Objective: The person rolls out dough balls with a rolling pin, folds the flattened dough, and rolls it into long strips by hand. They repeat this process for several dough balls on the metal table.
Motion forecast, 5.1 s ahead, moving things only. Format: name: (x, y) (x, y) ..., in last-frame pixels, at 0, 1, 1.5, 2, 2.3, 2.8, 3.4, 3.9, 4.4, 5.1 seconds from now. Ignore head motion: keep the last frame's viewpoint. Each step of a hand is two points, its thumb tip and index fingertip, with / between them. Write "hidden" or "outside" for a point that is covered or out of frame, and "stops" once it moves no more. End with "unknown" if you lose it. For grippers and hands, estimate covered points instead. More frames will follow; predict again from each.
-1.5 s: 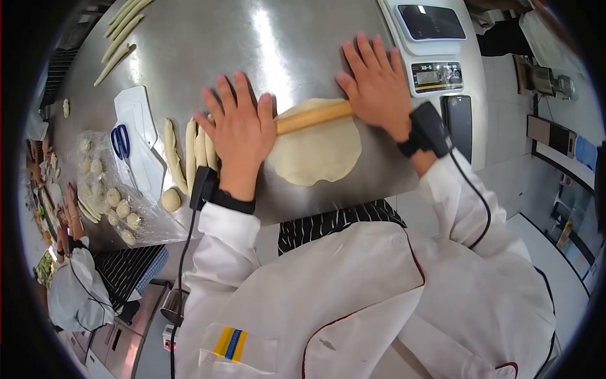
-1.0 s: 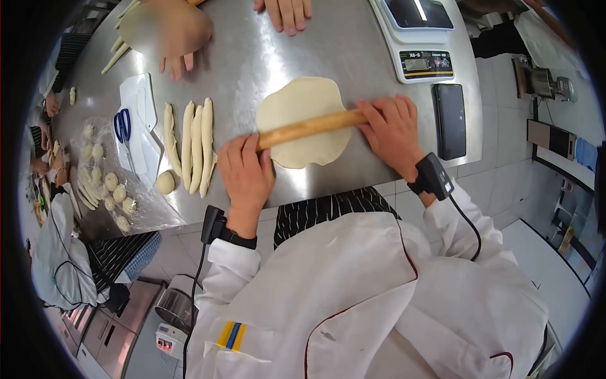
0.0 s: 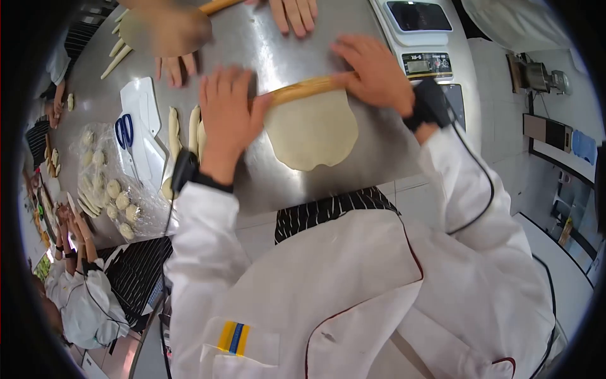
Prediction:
long wooden rolling pin: (303, 89) (244, 29) (244, 29) (244, 29) (244, 29) (244, 29) (244, 29) (244, 29) (244, 29) (376, 64)
pale dough piece: (311, 125) (309, 121) (310, 130) (314, 138) (318, 143) (324, 172) (311, 136) (236, 170) (244, 163) (244, 163)
pale dough piece: (168, 189) (168, 189) (168, 189) (168, 189) (168, 189) (168, 189) (168, 189) (168, 189) (169, 186) (306, 127)
left hand: (257, 97)/(244, 74) (320, 192)/(314, 161) (305, 141)/(307, 102) (315, 149)/(305, 106) (314, 160)/(306, 118) (310, 198)/(302, 163) (297, 161)/(288, 145) (237, 198)/(213, 187) (174, 186)/(163, 180) (345, 131)/(327, 95)
right hand: (340, 74)/(340, 48) (345, 177)/(336, 154) (331, 118)/(316, 94) (323, 134)/(310, 101) (334, 149)/(315, 118) (352, 190)/(338, 172) (344, 134)/(331, 118) (223, 143)/(205, 135) (182, 121)/(171, 117) (384, 107)/(388, 103)

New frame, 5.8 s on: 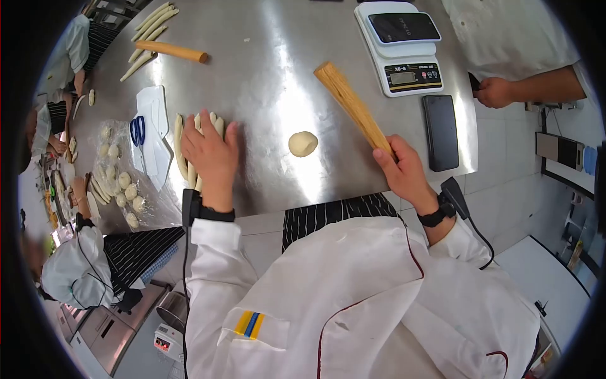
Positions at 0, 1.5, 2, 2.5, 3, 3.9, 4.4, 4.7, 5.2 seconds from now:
long wooden rolling pin: (364, 118) (319, 157) (318, 182) (296, 135) (293, 89) (294, 119) (302, 158) (306, 137) (314, 193)
left hand: (228, 124)/(208, 112) (284, 162)/(260, 138) (293, 198)/(273, 177) (271, 139)/(250, 116) (260, 89)/(243, 69) (270, 130)/(251, 108) (288, 170)/(264, 143) (267, 105)/(250, 86) (297, 199)/(280, 176)
right hand: (374, 153)/(376, 147) (333, 159)/(347, 129) (342, 181)/(349, 156) (323, 118)/(333, 96) (296, 77)/(307, 54) (324, 120)/(333, 96) (340, 165)/(346, 142) (325, 99)/(332, 85) (349, 175)/(352, 155)

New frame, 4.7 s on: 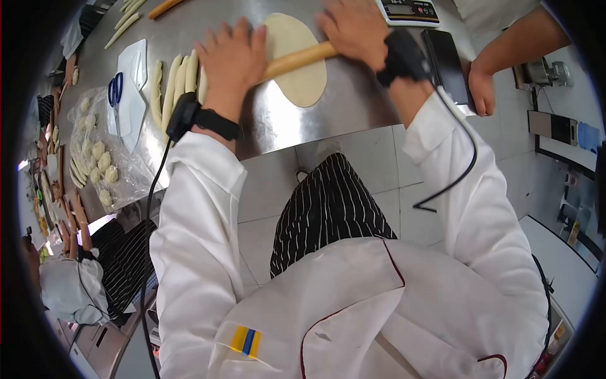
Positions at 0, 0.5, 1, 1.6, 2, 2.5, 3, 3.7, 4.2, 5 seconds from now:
long wooden rolling pin: (301, 59) (317, 93) outside outside outside (304, 43) (303, 63) (285, 22) (293, 13) (302, 69)
pale dough piece: (294, 60) (294, 60) (295, 68) (279, 94) (301, 63) stops
left hand: (257, 31)/(239, 18) (291, 135)/(269, 105) (295, 35)/(296, 19) (231, 83)/(211, 62) (264, 107)/(267, 95) (254, 71)/(220, 37) (259, 99)/(257, 71) (320, 121)/(306, 77) (263, 39)/(247, 14) (257, 56)/(236, 37)
right hand: (322, 21)/(329, 12) (355, 98)/(357, 73) (361, 49)/(372, 30) (330, 87)/(320, 73) (359, 77)/(357, 58) (371, 61)/(370, 42) (348, 69)/(341, 52) (323, 113)/(314, 80) (326, 19)/outside (324, 25)/(327, 5)

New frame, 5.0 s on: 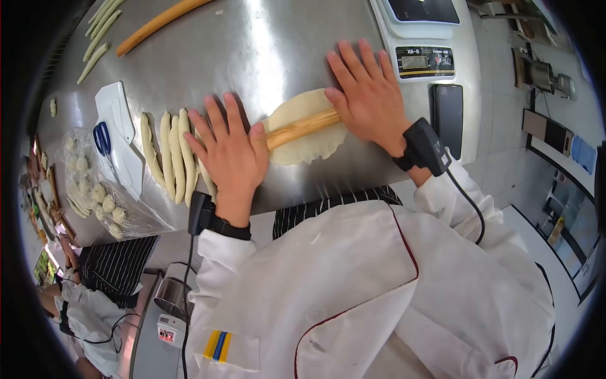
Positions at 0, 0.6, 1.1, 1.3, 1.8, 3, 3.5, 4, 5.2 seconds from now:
long wooden rolling pin: (301, 128) (310, 132) (296, 111) (292, 95) (281, 70) (288, 98) (287, 95) (290, 84) (250, 46)
left hand: (254, 124)/(227, 95) (289, 170)/(245, 149) (257, 127)/(226, 101) (242, 91)/(221, 65) (241, 102)/(231, 86) (242, 91)/(207, 71) (249, 92)/(219, 70) (249, 83)/(218, 60) (284, 96)/(257, 60)
right hand: (329, 89)/(333, 55) (352, 141)/(366, 104) (337, 92)/(347, 57) (323, 55)/(328, 25) (324, 68)/(328, 46) (308, 49)/(315, 14) (314, 58)/(321, 22) (315, 52)/(321, 19) (293, 85)/(280, 56)

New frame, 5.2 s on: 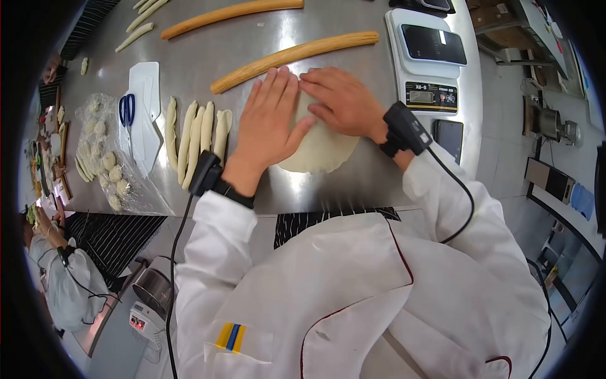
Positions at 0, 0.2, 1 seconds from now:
pale dough piece: (315, 133) (312, 135) (314, 146)
left hand: (303, 109)/(287, 73) (302, 138)/(291, 98) (316, 151)/(304, 109)
right hand: (312, 102)/(306, 74) (321, 119)/(311, 91) (323, 139)/(313, 103)

